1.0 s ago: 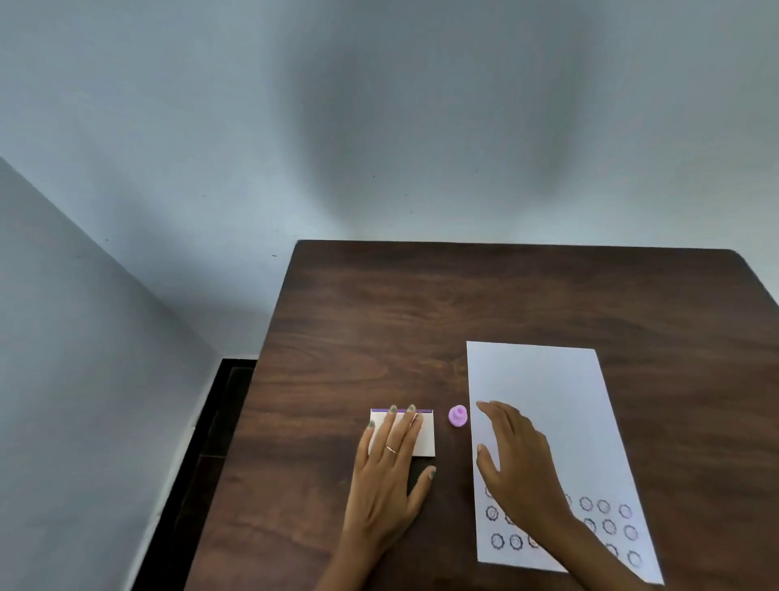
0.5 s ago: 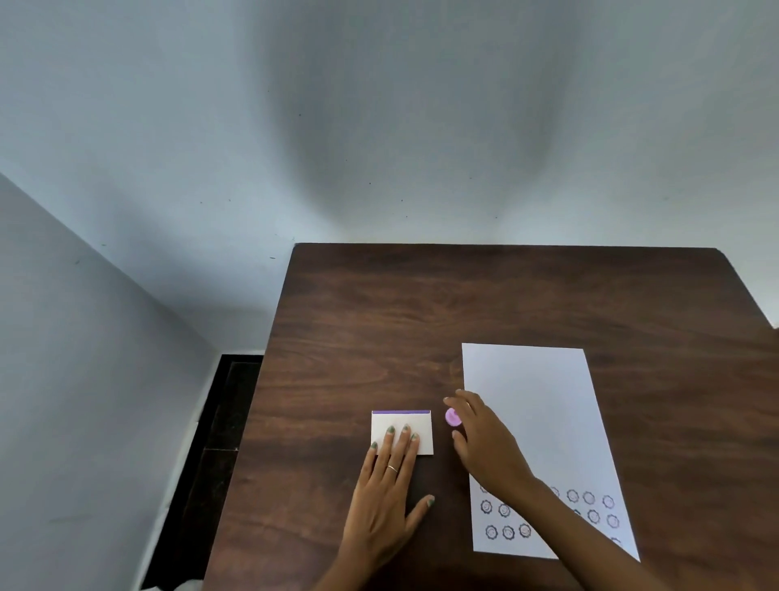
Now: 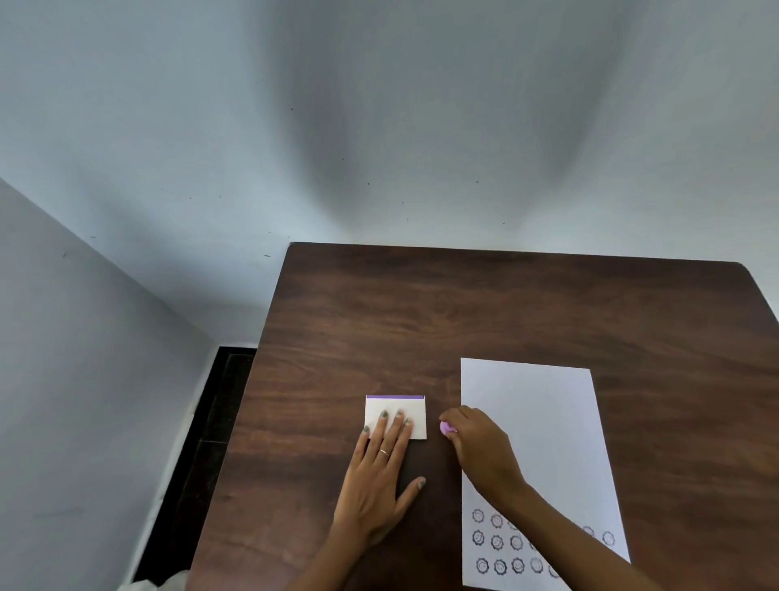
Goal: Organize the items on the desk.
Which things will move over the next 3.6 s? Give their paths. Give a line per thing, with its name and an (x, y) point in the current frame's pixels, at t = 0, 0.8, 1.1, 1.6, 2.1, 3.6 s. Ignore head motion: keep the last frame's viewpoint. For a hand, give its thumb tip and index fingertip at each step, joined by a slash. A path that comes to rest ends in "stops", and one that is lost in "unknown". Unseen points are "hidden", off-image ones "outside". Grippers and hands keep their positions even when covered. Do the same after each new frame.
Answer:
white ink pad with purple edge: (396, 417) (395, 372) stops
small pink stamp: (447, 428) (440, 368) stops
white paper sheet with stamp marks: (537, 469) (537, 469) (537, 469) (534, 466) (526, 445) (533, 451)
left hand: (423, 476)/(405, 421) (418, 423)/(404, 374) (416, 424)/(400, 374) (415, 433)/(394, 386) (415, 433)/(396, 385) (447, 395)/(433, 346)
right hand: (445, 422)/(441, 420) (441, 361)/(439, 352) (442, 367)/(451, 348) (482, 406)/(505, 377) (472, 392)/(497, 360) (481, 395)/(505, 361)

